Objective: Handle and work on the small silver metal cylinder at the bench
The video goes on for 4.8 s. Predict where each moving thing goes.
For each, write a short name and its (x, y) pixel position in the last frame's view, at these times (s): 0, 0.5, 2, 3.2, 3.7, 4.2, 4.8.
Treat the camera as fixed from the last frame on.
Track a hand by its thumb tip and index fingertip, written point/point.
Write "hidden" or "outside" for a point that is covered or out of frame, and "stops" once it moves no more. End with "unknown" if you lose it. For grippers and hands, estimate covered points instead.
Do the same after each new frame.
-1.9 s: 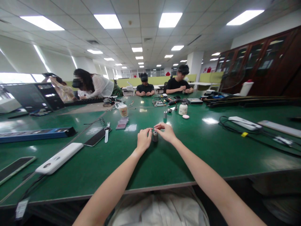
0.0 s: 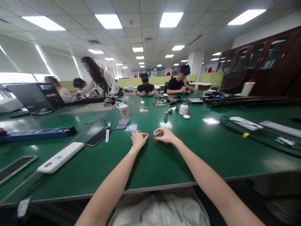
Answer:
left hand: (148, 135)/(147, 135) (154, 131)/(155, 130) (150, 129)/(153, 129) (134, 123)/(127, 120) (147, 125)/(146, 124) (150, 127)/(154, 128) (154, 131)/(156, 131)
right hand: (155, 139)/(154, 132) (155, 139)/(155, 133) (156, 133)/(153, 127) (162, 135)/(160, 133) (162, 131)/(160, 128) (155, 132)/(153, 130) (155, 132)/(154, 131)

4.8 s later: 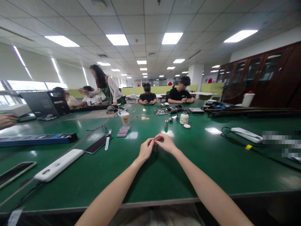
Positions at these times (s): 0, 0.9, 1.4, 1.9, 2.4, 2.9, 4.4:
left hand: (154, 141)/(156, 140) (159, 143)/(160, 142) (155, 140)/(156, 139) (150, 146)/(150, 145) (157, 142)/(158, 143) (159, 144)/(160, 143) (151, 142)/(154, 147)
right hand: (155, 142)/(154, 140) (156, 152)/(157, 146) (157, 152)/(159, 147) (157, 152)/(158, 147) (157, 152)/(157, 147) (157, 152)/(158, 147) (167, 145)/(167, 144)

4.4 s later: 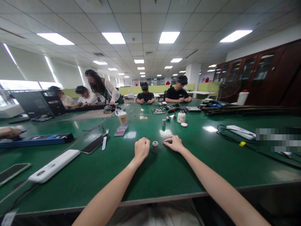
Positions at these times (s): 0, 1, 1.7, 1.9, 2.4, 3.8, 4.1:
left hand: (148, 140)/(151, 145) (152, 140)/(152, 147) (151, 138)/(152, 145) (154, 139)/(153, 142) (156, 143)/(156, 142) stops
right hand: (164, 143)/(164, 142) (156, 142)/(153, 142) (156, 142)/(154, 142) (156, 141)/(155, 139) (158, 146)/(156, 139) (154, 151)/(153, 147) (154, 151)/(153, 147)

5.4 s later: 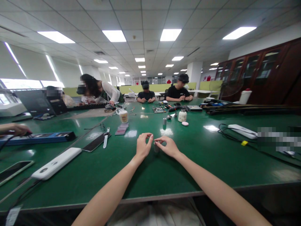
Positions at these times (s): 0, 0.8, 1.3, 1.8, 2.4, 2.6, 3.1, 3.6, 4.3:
left hand: (152, 136)/(153, 136) (162, 150)/(157, 144) (160, 149)/(157, 143) (159, 148)/(157, 143) (160, 148)/(157, 139) (160, 146)/(158, 140) (157, 145)/(157, 140) (156, 141)/(156, 140) (147, 143)/(146, 142)
right hand: (156, 143)/(154, 141) (161, 141)/(162, 140) (163, 142)/(161, 141) (157, 139)/(155, 140) (158, 138)/(157, 136) (160, 138)/(158, 136) (159, 148)/(156, 141) (155, 149)/(155, 143) (154, 149)/(155, 144)

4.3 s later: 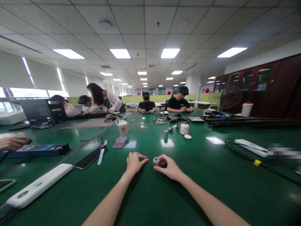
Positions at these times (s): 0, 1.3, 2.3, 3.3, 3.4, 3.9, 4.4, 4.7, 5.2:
left hand: (147, 159)/(146, 159) (155, 156)/(158, 153) (160, 162)/(161, 157) (160, 162)/(160, 157) (159, 161)/(160, 156) (160, 166)/(159, 157) (158, 165)/(160, 156) (158, 166)/(160, 157) (159, 166)/(159, 155)
right hand: (155, 169)/(156, 162) (159, 164)/(156, 156) (157, 160)/(155, 159) (166, 156)/(166, 156) (166, 157)/(166, 157) (166, 158)/(164, 155) (157, 160)/(154, 159) (159, 158)/(156, 157) (158, 158)/(156, 157)

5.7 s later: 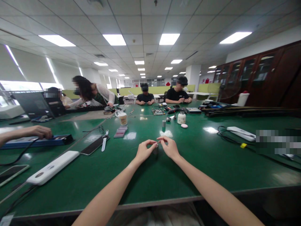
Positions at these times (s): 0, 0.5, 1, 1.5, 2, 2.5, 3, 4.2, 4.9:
left hand: (156, 144)/(157, 143) (150, 140)/(151, 139) (149, 146)/(149, 145) (158, 144)/(158, 144) (156, 143)/(157, 142) (157, 144)/(158, 142) (157, 148)/(157, 140) (158, 148)/(158, 142) (157, 149)/(155, 138)
right hand: (162, 140)/(157, 140) (162, 140)/(157, 140) (161, 142)/(157, 142) (165, 141)/(163, 148) (163, 142)/(165, 148) (160, 143)/(157, 142) (158, 142)/(155, 142) (162, 144)/(162, 143) (157, 142)/(156, 141)

